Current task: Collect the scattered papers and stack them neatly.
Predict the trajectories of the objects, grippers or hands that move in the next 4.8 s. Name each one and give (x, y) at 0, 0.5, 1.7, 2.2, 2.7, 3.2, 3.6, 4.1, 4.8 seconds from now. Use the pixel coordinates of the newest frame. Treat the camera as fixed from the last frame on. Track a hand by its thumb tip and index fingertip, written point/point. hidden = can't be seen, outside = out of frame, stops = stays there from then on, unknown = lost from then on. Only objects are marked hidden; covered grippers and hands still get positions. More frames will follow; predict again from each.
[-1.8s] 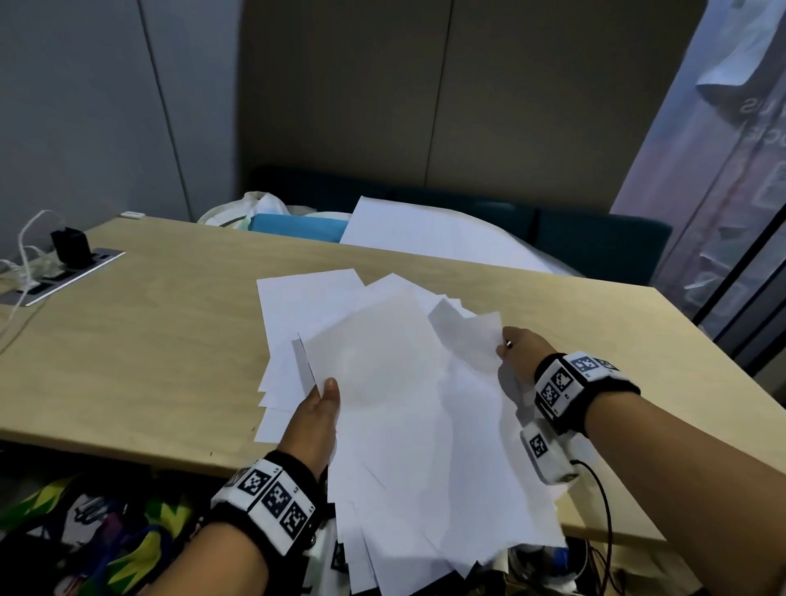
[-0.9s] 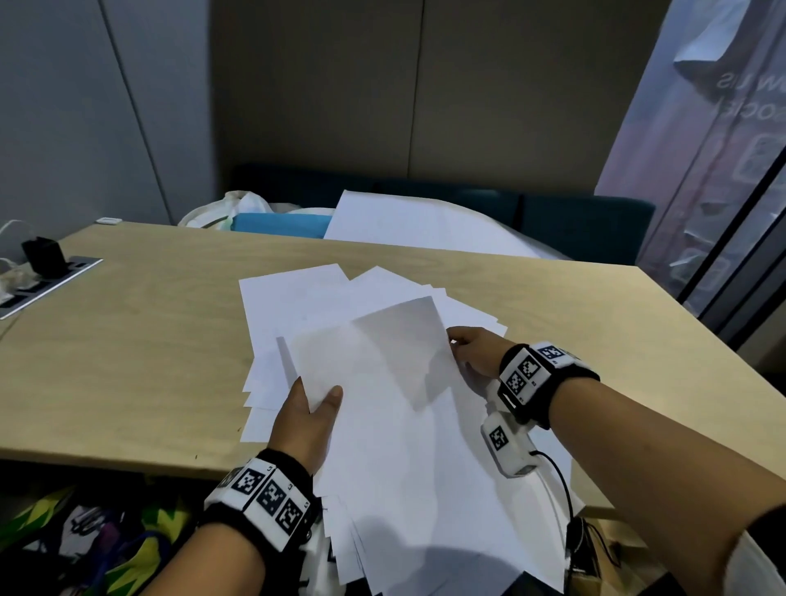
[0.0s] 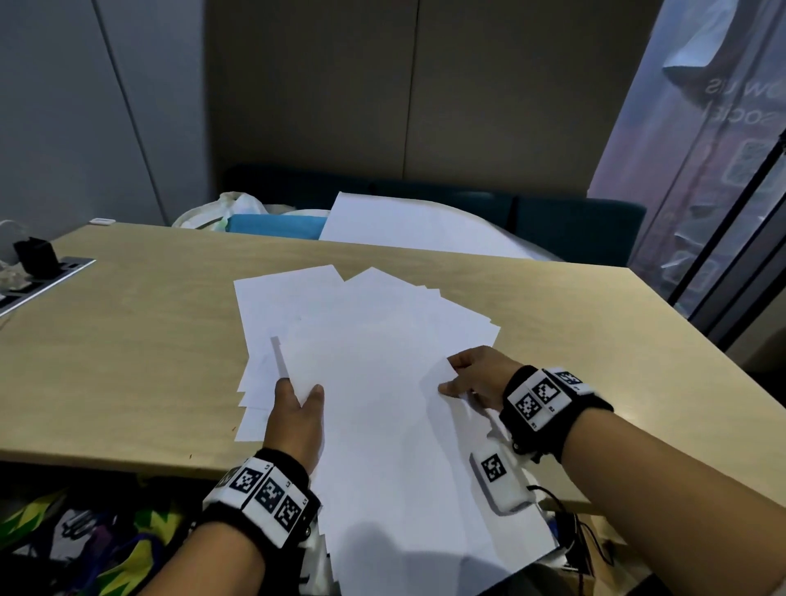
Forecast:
stack of white paper: (393, 449) (388, 426) (311, 411) (307, 416) (309, 415) (311, 415) (308, 417) (312, 417) (318, 469)
fanned bunch of white sheets: hidden hidden (434, 328) (438, 280) (469, 296) (494, 338) (490, 323) (488, 187) (375, 290)
left hand: (316, 383)/(308, 380) (344, 404)/(322, 373) (246, 395)/(226, 364) (246, 396)/(213, 342) (246, 398)/(256, 382) (248, 395)/(258, 379) (248, 393)/(258, 379) (253, 387)/(262, 386) (225, 371)/(274, 397)
right hand: (440, 396)/(449, 391) (458, 362)/(447, 344) (430, 335)/(457, 340) (489, 260)/(533, 188) (506, 291)/(518, 275) (514, 319)/(522, 335) (503, 349)/(508, 344) (521, 246)/(539, 227) (430, 319)/(425, 311)

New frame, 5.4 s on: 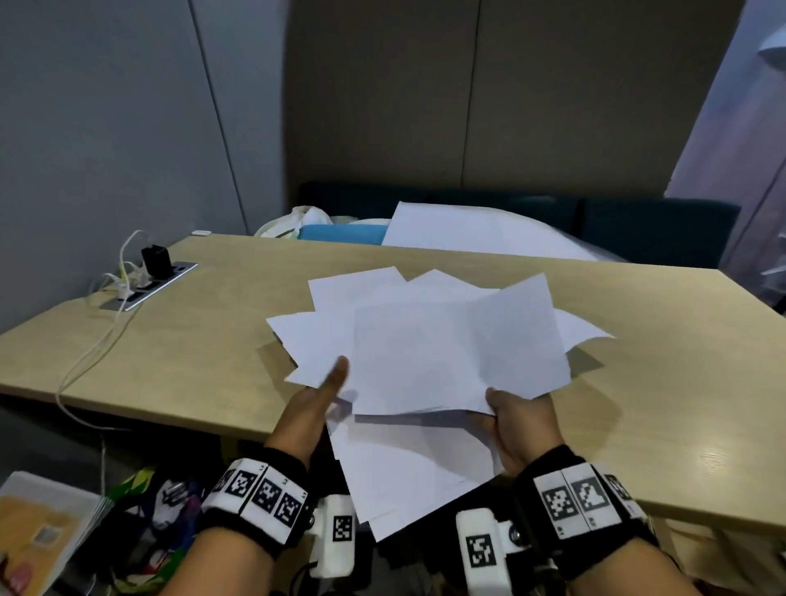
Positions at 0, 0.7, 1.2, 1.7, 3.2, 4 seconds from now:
stack of white paper: (405, 430) (417, 397) (421, 396) (421, 404) (411, 398) (409, 404)
left hand: (350, 356)/(365, 377) (352, 391)/(342, 384) (359, 396)/(346, 383) (351, 396)/(341, 391) (328, 370)/(340, 368) (342, 386)/(338, 376)
right hand: (483, 394)/(492, 378) (524, 366)/(529, 380) (539, 376)/(543, 392) (512, 399)/(518, 404) (487, 392)/(477, 330) (473, 382)/(505, 389)

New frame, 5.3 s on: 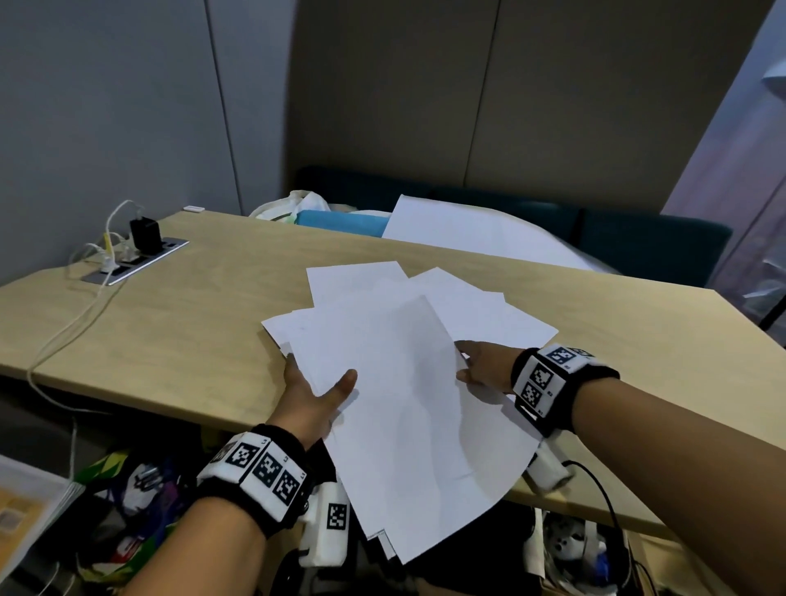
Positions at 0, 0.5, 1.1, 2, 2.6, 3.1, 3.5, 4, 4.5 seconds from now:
stack of white paper: (405, 418) (415, 416) (412, 412) (474, 433) (479, 451) (467, 426) (470, 430) (476, 432) (480, 435)
few white paper sheets: hidden (490, 320) (489, 314) (618, 277) (501, 374) hidden hidden hidden hidden
left hand: (356, 372)/(315, 346) (357, 403)/(319, 370) (357, 409)/(328, 364) (421, 397)/(404, 366) (424, 348)/(433, 383) (392, 369)/(396, 369) (388, 372)/(389, 362) (382, 365)/(382, 365) (399, 381)/(385, 357)
right hand: (458, 371)/(457, 348) (514, 346)/(544, 329) (503, 343)/(530, 351) (701, 286)/(694, 296) (565, 380)/(555, 385) (539, 439)/(531, 484) (565, 373)/(560, 406) (580, 424)/(581, 424) (590, 379)/(617, 393)

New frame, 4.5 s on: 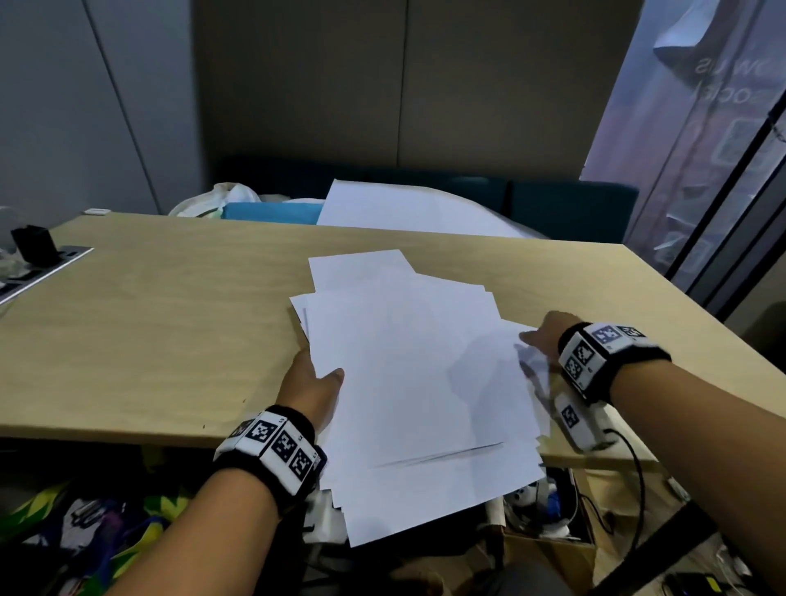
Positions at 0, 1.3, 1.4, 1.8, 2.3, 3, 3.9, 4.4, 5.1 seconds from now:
stack of white paper: (420, 406) (412, 407) (411, 408) (412, 408) (415, 415) (398, 420) (419, 402) (425, 391) (413, 384)
loose bunch of white sheets: (365, 269) (485, 281) (494, 281) (525, 216) (530, 194) (473, 358) hidden hidden hidden
left hand: (335, 365)/(320, 344) (351, 372)/(328, 351) (350, 371)/(328, 350) (350, 376)/(316, 322) (349, 370)/(346, 350) (334, 352)/(325, 351) (361, 377)/(310, 337) (353, 375)/(311, 338) (350, 345)/(335, 345)
right hand: (516, 337)/(541, 347) (544, 256)/(546, 258) (564, 236)/(560, 238) (618, 171)/(613, 173) (636, 170)/(643, 167) (544, 324)/(551, 320) (479, 316)/(492, 323) (521, 224)/(522, 243) (386, 435)/(377, 432)

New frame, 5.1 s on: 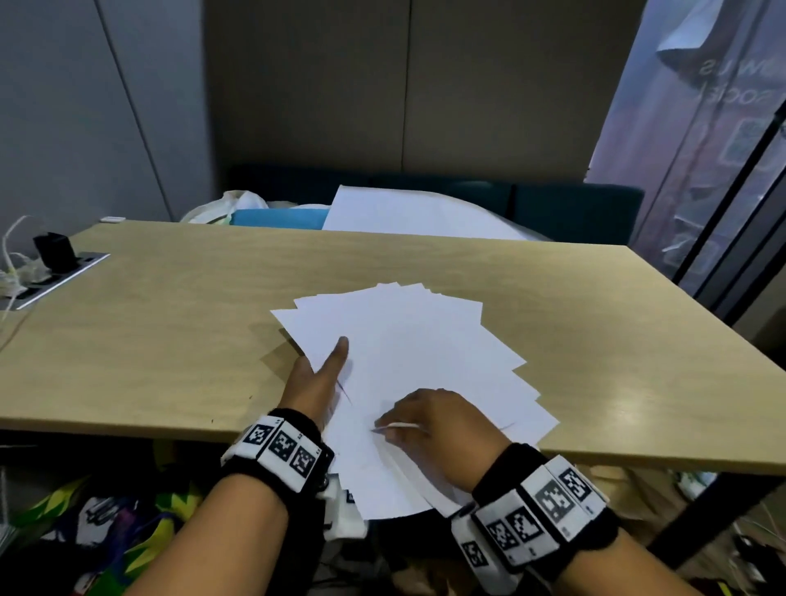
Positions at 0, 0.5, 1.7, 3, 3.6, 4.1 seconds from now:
stack of white paper: (411, 381) (404, 365) (414, 405) (414, 400) stops
white paper sheet: hidden hidden (450, 297) (445, 292) (497, 239) (441, 369)
left hand: (351, 344)/(338, 344) (348, 390)/(323, 338) (350, 392)/(334, 352) (356, 380)/(337, 357) (351, 365)/(334, 358) (321, 319)/(331, 339)
right hand: (384, 428)/(376, 426) (510, 328)/(540, 316) (528, 287)/(509, 285) (494, 337)/(520, 323) (545, 233)/(545, 217) (505, 355)/(522, 323)

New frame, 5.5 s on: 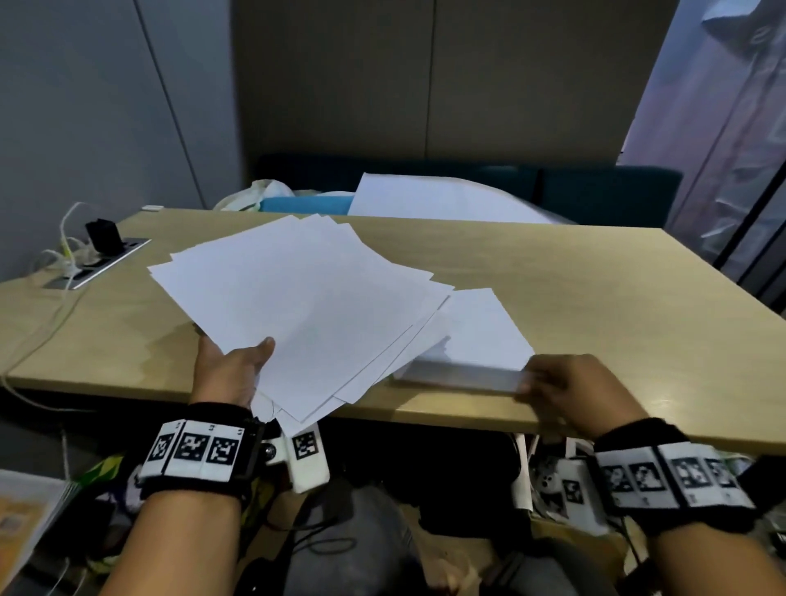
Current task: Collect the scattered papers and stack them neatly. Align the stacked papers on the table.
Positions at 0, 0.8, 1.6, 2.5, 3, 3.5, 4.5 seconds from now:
stack of white paper: (307, 313) (436, 372) (486, 331) (507, 169) (512, 165) (510, 143) (500, 192)
left hand: (275, 337)/(243, 314) (379, 341)/(385, 352) (455, 322)/(457, 266) (426, 228)/(417, 199) (448, 194)/(434, 162) (440, 178)/(423, 148) (453, 196)/(425, 170)
right hand: (534, 392)/(525, 392) (516, 408)/(480, 402) (524, 323)/(545, 331) (565, 215)/(565, 200) (558, 211)/(575, 185) (552, 227)/(565, 206) (563, 213)/(577, 203)

